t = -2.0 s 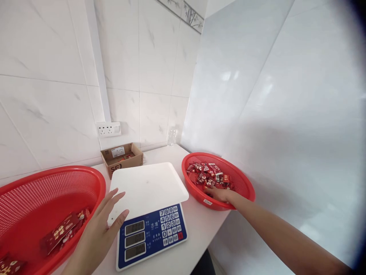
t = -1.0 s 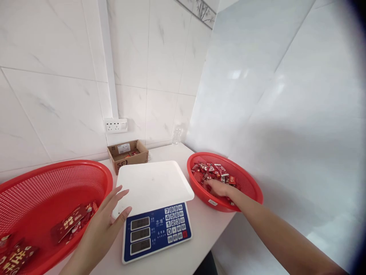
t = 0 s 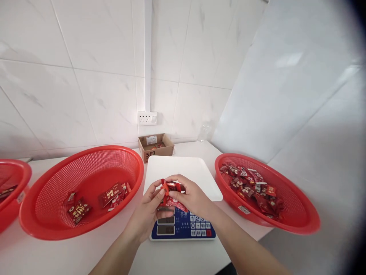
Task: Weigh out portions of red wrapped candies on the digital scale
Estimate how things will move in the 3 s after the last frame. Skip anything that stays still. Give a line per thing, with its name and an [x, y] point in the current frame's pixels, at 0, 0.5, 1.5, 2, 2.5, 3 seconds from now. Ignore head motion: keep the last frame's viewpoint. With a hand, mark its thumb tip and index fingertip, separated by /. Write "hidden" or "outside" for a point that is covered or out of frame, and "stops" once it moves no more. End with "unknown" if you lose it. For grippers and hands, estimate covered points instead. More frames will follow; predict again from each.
long red packet with white dots: [176, 203] [173, 194] [163, 183] [189, 190] [193, 186] [193, 186]
orange-red candy with yellow lettering: [165, 187] [160, 190] [148, 183] [156, 189] [170, 200] [184, 190]
red candy with dark label: [176, 186] [172, 181] [181, 180] stops
small red candy with silver label: hidden hidden hidden [156, 209] [161, 221] [159, 193]
left hand: [167, 189]/[165, 182] [167, 189]/[164, 189] [154, 180]/[150, 181] [164, 188]/[159, 189] [173, 200]/[174, 204] [158, 188]/[158, 180]
right hand: [170, 191]/[165, 182] [174, 183]/[167, 175] [187, 178]/[184, 171] [194, 189]/[189, 187] [180, 202]/[175, 195] [189, 188]/[183, 186]

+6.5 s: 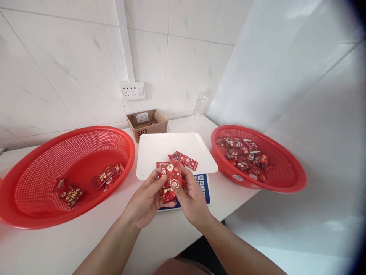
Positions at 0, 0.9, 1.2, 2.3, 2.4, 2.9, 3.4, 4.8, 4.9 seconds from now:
large red packet with flower pattern: [174, 177] [192, 162] [179, 166] stops
shiny red packet with gold lettering: [168, 194] [146, 180] [138, 179] [118, 181] [122, 182] hidden hidden [147, 173] [157, 182]
small bright red candy: hidden [143, 165] [134, 164] [109, 165] [114, 165] [166, 190] [185, 152] [175, 153] [175, 153]
left hand: [169, 175]/[171, 168] [150, 166]/[149, 165] [140, 163]/[139, 161] [120, 163]/[114, 159] [128, 167]/[122, 160] [172, 196]/[174, 174] unknown
right hand: [172, 182]/[170, 167] [192, 166]/[193, 156] [181, 169]/[177, 163] [205, 172]/[200, 168] [201, 175]/[196, 171] [172, 193]/[169, 194] [185, 151]/[182, 151] [195, 174]/[189, 167] [187, 179]/[181, 168]

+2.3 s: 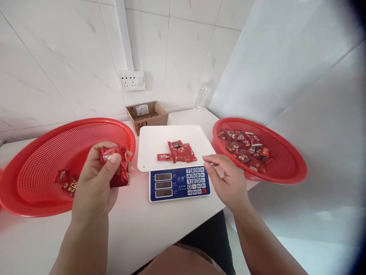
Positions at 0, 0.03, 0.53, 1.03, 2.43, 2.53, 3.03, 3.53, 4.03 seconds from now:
shiny red packet with gold lettering: [119, 171] [123, 172] hidden hidden [148, 164] [158, 173] [146, 164] [150, 164] [155, 147]
small bright red candy: [109, 155] [114, 156] [167, 181] [186, 144] [177, 144] [177, 144] [176, 144] [177, 140] [204, 147]
left hand: [120, 153]/[114, 149] [129, 157]/[122, 150] [173, 186]/[175, 166] unknown
right hand: [206, 163]/[201, 159] [202, 166]/[197, 162] [174, 183]/[170, 184] [186, 143]/[183, 143] [197, 165]/[191, 158] [188, 170]/[182, 159] [172, 146]/[173, 139] [173, 143]/[171, 138] [201, 146]/[202, 141]

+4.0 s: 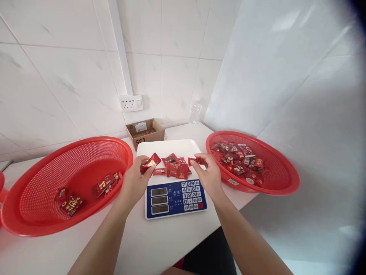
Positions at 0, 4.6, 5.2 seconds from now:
left hand: [153, 166]/[151, 162] [142, 185]/[146, 171] [157, 170]/[166, 166]
right hand: [193, 160]/[194, 156] [197, 171]/[194, 160] [183, 170]/[176, 162]

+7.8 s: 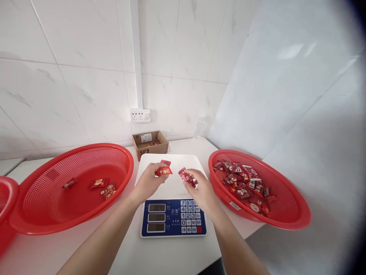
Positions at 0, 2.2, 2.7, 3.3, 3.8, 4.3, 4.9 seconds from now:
long red packet with white dots: [186, 176] [84, 195] stops
orange-red candy with yellow lettering: [165, 171] [118, 175] stops
red and gold foil packet: hidden hidden hidden [160, 180] [169, 179] [177, 185] [175, 183]
small red candy with white label: hidden hidden hidden [164, 165] [174, 166] [178, 172] [167, 184]
left hand: [169, 174]/[171, 170] [154, 181]/[153, 172] [149, 183]/[149, 174] [160, 191]/[158, 175] [155, 188]/[156, 175] [152, 189]/[156, 183] [154, 193]/[158, 184]
right hand: [186, 181]/[182, 173] [225, 194]/[217, 185] unknown

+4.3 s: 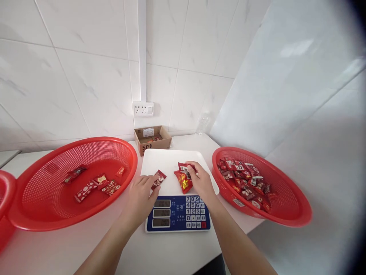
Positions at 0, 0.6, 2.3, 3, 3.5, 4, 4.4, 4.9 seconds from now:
small red candy with white label: [184, 168] [173, 180] stops
handful of red and white candies: hidden hidden hidden hidden [247, 175] [223, 162] [172, 191] [144, 181]
left hand: [158, 185]/[161, 179] [159, 189]/[163, 180] [159, 188]/[162, 178] [161, 189]/[163, 179] [160, 187]/[162, 179] [170, 191]/[171, 179] [165, 184]/[167, 182] [143, 173]/[141, 175]
right hand: [190, 165]/[185, 163] [178, 175]/[175, 168] unknown

